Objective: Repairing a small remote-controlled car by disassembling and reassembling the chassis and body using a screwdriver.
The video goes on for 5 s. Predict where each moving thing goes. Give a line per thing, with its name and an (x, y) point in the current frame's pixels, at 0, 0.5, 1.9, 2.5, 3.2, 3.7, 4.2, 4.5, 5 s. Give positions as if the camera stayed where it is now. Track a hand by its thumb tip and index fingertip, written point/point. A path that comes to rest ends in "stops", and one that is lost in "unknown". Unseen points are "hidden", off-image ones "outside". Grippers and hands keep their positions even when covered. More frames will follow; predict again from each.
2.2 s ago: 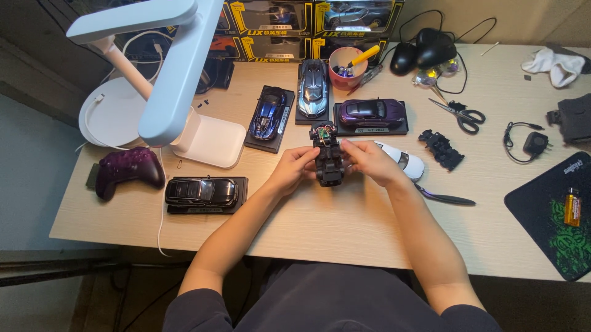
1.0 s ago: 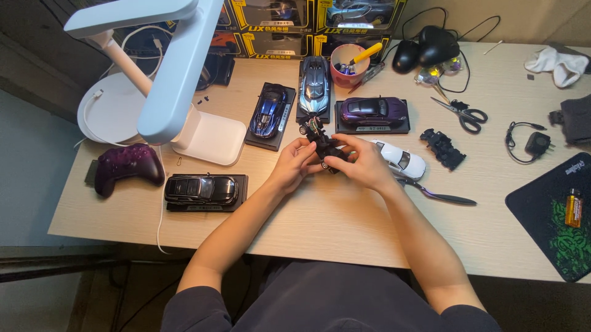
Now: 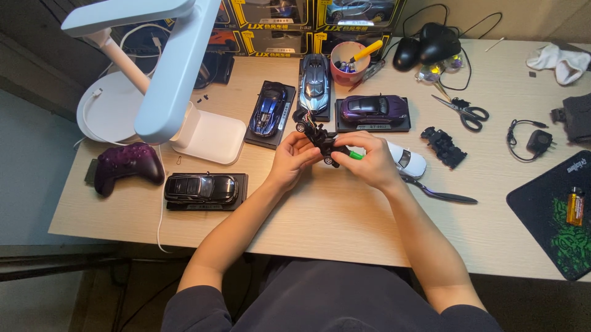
black toy car chassis: (319, 138) (318, 138) (316, 145) (326, 155) (327, 159) (330, 153) (328, 157) (328, 152) (324, 148)
left hand: (320, 149)/(312, 134) (319, 148)/(311, 133) (313, 141)/(314, 138) (322, 153)/(325, 153) (321, 154)/(323, 158) (325, 148)/(328, 150) (322, 153)/(321, 155) (322, 145)/(325, 144) (326, 158)/(323, 145)
right hand: (335, 154)/(335, 144) (335, 153)/(333, 145) (331, 159)/(327, 156) (336, 149)/(331, 147) (335, 154)/(332, 157) (337, 143)/(334, 144) (331, 156)/(331, 154) (332, 145)/(329, 148) (325, 159)/(323, 149)

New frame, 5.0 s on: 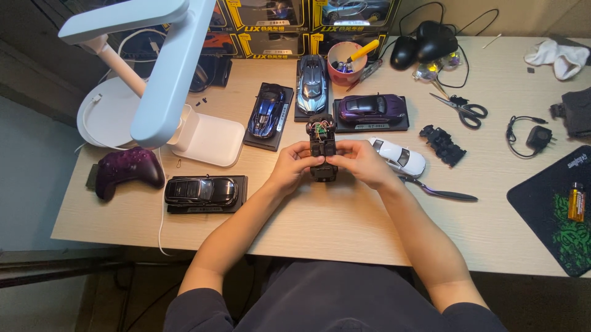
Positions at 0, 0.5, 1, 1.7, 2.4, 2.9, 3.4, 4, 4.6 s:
black toy car chassis: (322, 148) (325, 144) (325, 145) (327, 144) (327, 137) (323, 134) (325, 137) stops
left hand: (325, 159)/(321, 146) (322, 152)/(323, 140) (322, 155)/(321, 143) (319, 149)/(322, 142) (326, 158)/(323, 144) (324, 156)/(320, 145) (325, 158)/(321, 149) (321, 152)/(320, 149) (321, 152)/(321, 148)
right hand: (324, 160)/(322, 149) (330, 155)/(323, 144) (332, 153)/(326, 146) (333, 151)/(326, 137) (332, 155)/(330, 133) (329, 154)/(330, 131) (329, 159)/(328, 135) (334, 151)/(328, 138) (334, 152)/(329, 138)

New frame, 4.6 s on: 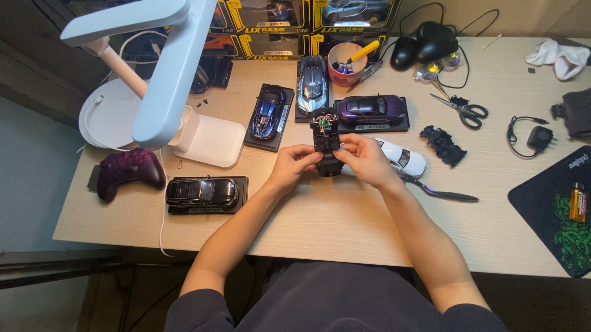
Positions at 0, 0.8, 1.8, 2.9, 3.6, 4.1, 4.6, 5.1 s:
black toy car chassis: (327, 142) (326, 141) (325, 158) (328, 162) (303, 142) (301, 144) (308, 148) (318, 166)
white toy car body: (400, 159) (400, 159) (400, 159) (400, 159) (400, 159) (400, 159) (393, 149) (360, 151)
left hand: (322, 154)/(322, 149) (317, 144)/(320, 141) (327, 157)/(323, 162) (324, 157)/(319, 161) (293, 131)/(313, 133) (283, 130)/(316, 135) (296, 135)/(322, 143) (303, 141)/(334, 166)
right hand: (335, 153)/(330, 139) (335, 152)/(331, 138) (335, 154)/(331, 158) (335, 158)/(334, 161) (334, 156)/(326, 149) (405, 158)/(413, 138) (392, 160)/(396, 137) (372, 157)/(357, 141)

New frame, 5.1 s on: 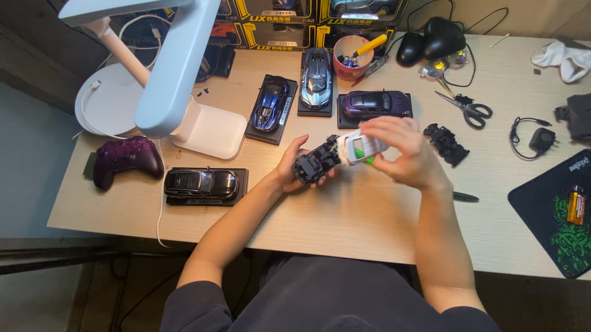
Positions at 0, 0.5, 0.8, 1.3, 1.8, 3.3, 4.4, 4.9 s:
black toy car chassis: (319, 160) hidden hidden hidden hidden (298, 143) (310, 150) (312, 153)
white toy car body: (366, 145) (327, 171) (328, 170) (325, 170) (326, 163) hidden hidden hidden
tiny black screw: hidden hidden hidden hidden hidden (338, 155) (322, 155) (321, 156)
left hand: (305, 134)/(336, 161) (314, 141)/(339, 172) (317, 142)/(339, 170) (317, 142)/(340, 171) (323, 153)/(336, 166) (291, 124)/(312, 129) (297, 127)/(324, 131) (304, 131)/(325, 145)
right hand: (376, 152)/(361, 135) (345, 172)/(323, 162) (347, 168)/(325, 159) (343, 173)/(322, 161) (342, 164)/(333, 142) (343, 155)/(343, 152) (324, 153)/(326, 150) (323, 154)/(325, 152)

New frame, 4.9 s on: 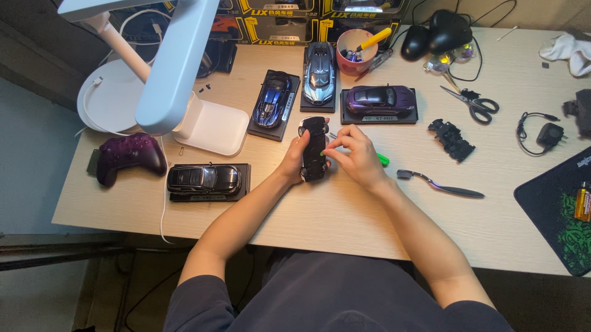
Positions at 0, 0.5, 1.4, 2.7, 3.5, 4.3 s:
black toy car chassis: (314, 148) (313, 149) (298, 141) (312, 149) stops
tiny black screw: (323, 152) (321, 154) (338, 181) (332, 155) (327, 155) (327, 153)
left hand: (306, 126)/(327, 141) (301, 128)/(330, 126) (279, 118)/(310, 114) (318, 143)/(331, 137) (321, 136)/(330, 140) (316, 129)/(328, 142)
right hand: (325, 150)/(328, 148) (323, 154)/(330, 147) (345, 170)/(348, 160) (337, 158)/(337, 156) (329, 155)/(330, 153) (331, 154)/(330, 153)

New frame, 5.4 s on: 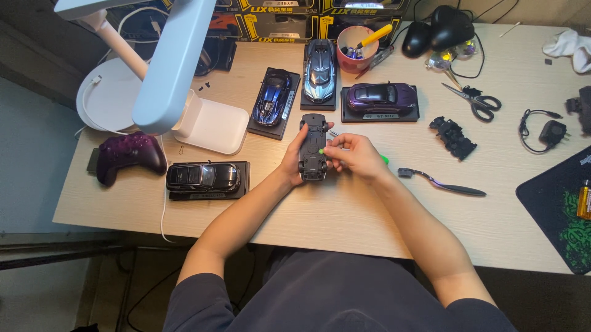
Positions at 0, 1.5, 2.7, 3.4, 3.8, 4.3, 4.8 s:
black toy car chassis: (313, 147) (310, 142) (327, 149) stops
tiny black screw: hidden (337, 138) (320, 151) stops
left hand: (307, 125)/(334, 125) (299, 119)/(326, 118) (308, 130)/(338, 133) stops
right hand: (324, 149)/(330, 146) (340, 146)/(340, 142) (320, 152)/(325, 150) stops

